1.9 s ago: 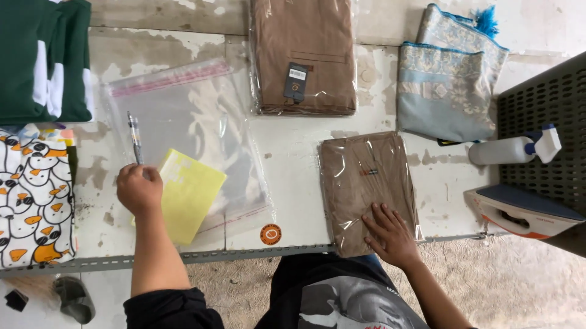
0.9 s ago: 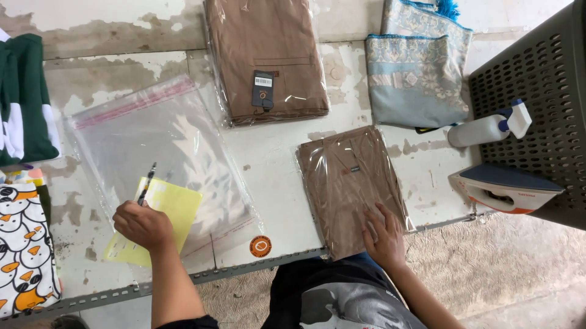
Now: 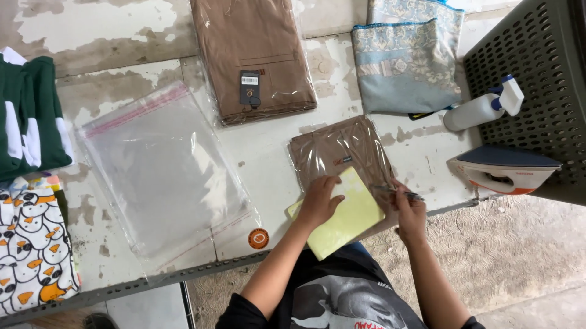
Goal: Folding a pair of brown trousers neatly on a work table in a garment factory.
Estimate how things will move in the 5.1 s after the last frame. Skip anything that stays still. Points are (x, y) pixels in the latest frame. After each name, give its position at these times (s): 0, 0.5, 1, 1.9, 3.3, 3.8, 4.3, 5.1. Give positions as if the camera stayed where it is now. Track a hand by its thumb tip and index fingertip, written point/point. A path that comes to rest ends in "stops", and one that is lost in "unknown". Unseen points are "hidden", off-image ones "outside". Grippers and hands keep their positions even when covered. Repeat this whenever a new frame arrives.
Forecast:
black and clear pen: (398, 193) (374, 202) (365, 204) (361, 205) (363, 207) (362, 206) (363, 205) (370, 201)
left hand: (344, 197)/(340, 181) (337, 207)/(337, 183) stops
right hand: (399, 190)/(394, 182) (369, 201)/(356, 193) (351, 200)/(344, 196) (344, 201)/(346, 198) (346, 200)/(348, 198) (345, 200)/(347, 198) (347, 200)/(348, 197) (356, 191)/(357, 191)

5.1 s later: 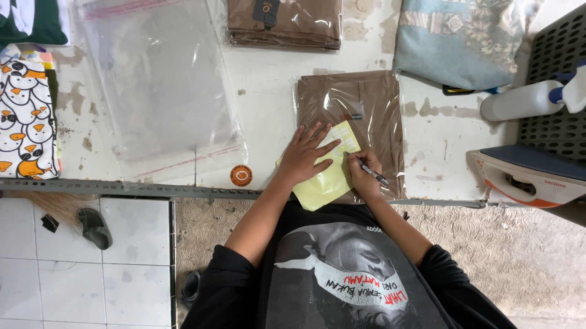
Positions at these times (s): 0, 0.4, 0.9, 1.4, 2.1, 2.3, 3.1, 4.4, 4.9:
black and clear pen: (368, 170) (358, 174) (311, 156) (265, 138) stops
yellow sticker sheet: (323, 166) (319, 165) (268, 175) (232, 170) (221, 166) (197, 153) (185, 138) stops
brown trousers in a clear bag: (351, 135) (351, 135) (351, 135) (351, 135) (351, 135) (351, 135) (351, 135) (351, 144) (316, 33)
small white sticker: hidden hidden hidden hidden hidden hidden hidden (357, 189) (315, 109)
left hand: (332, 161)/(340, 142) (329, 161)/(322, 129) (258, 170)/(253, 170) (214, 174)/(213, 172) (203, 173)/(206, 162) (170, 153)/(138, 126) (283, 178)/(290, 183) (325, 176)/(311, 167) (256, 95)/(251, 85)
right hand: (355, 154)/(356, 154) (343, 156)/(346, 148) (315, 163)/(303, 143) (216, 171)/(210, 163) (209, 157)/(206, 154) (242, 153)/(241, 152) (297, 185)/(297, 182) (380, 175)/(389, 175) (376, 89)/(386, 92)

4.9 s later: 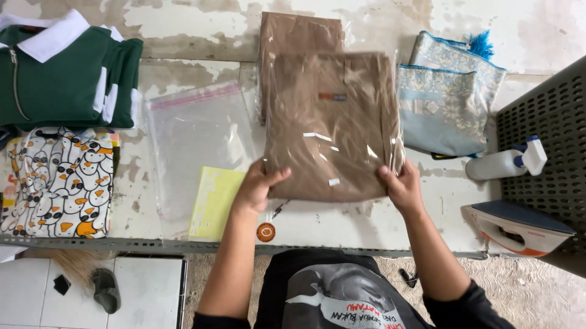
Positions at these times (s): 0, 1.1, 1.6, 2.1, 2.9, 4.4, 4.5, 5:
black and clear pen: (281, 206) (281, 206) (281, 206) (281, 206) (292, 196) (294, 185) stops
brown trousers in a clear bag: (331, 126) (304, 60) (306, 65) stops
small white sticker: (333, 181) hidden hidden hidden (310, 102) stops
left hand: (288, 172)/(283, 163) (301, 124)/(304, 107) (289, 118)/(282, 97) (272, 121)/(261, 102) (286, 210)/(287, 197) (391, 179)/(395, 170) (398, 180)/(401, 170) (480, 176)/(483, 167)
right hand: (379, 166)/(387, 168) (305, 111)/(301, 93) (317, 123)/(322, 99) (332, 185)/(337, 159) (341, 233)/(340, 209) outside outside outside

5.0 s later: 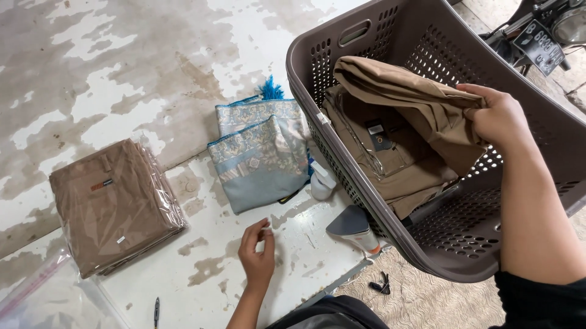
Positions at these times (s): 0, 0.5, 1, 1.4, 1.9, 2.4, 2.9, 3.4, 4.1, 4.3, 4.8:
unbagged brown trousers with hang tag: (421, 105) (430, 117) (322, 175) (240, 252) (197, 304) (190, 300) (189, 298) (171, 309) (172, 308) (173, 311) (168, 314)
left hand: (267, 231)/(268, 221) (364, 181)/(371, 162) (284, 135)/(334, 124) (201, 204)/(238, 184) (124, 314)/(146, 285) outside/(158, 320) outside outside outside (136, 328)/(141, 328) outside/(140, 322)
right hand: (480, 116)/(455, 92) (468, 118)/(457, 90) (373, 228)/(330, 202) (287, 223)/(287, 177) (223, 266)/(239, 264) (220, 281)/(229, 252) (247, 292)/(259, 287) (218, 259)/(217, 268) (195, 300)/(195, 283) (194, 304)/(194, 288) (192, 310)/(190, 300)

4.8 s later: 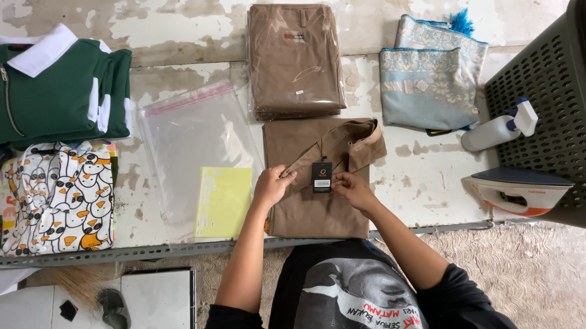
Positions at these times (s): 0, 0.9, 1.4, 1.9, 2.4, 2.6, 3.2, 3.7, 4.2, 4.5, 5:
unbagged brown trousers with hang tag: (318, 178) (330, 177) (326, 176) (318, 178) (309, 158) (281, 164) (283, 182) (283, 183) (307, 191) (284, 188) (277, 184)
left hand: (296, 175)/(297, 172) (302, 208)/(312, 201) (328, 238)/(331, 203) (311, 178)/(316, 165) (227, 154)/(221, 146) (148, 165)/(143, 164) (201, 199)/(176, 192) (207, 230)/(203, 252) (135, 218)/(136, 218) (85, 218)/(87, 221) (255, 220)/(243, 204)
right hand: (332, 186)/(329, 178) (370, 208)/(361, 210) (374, 199)/(373, 201) (363, 195)/(380, 194) (384, 196)/(385, 188) (445, 164)/(437, 159) (290, 204)/(309, 170) (370, 186)/(347, 174) (502, 130)/(499, 114) (501, 123)/(492, 121) (389, 208)/(413, 196)

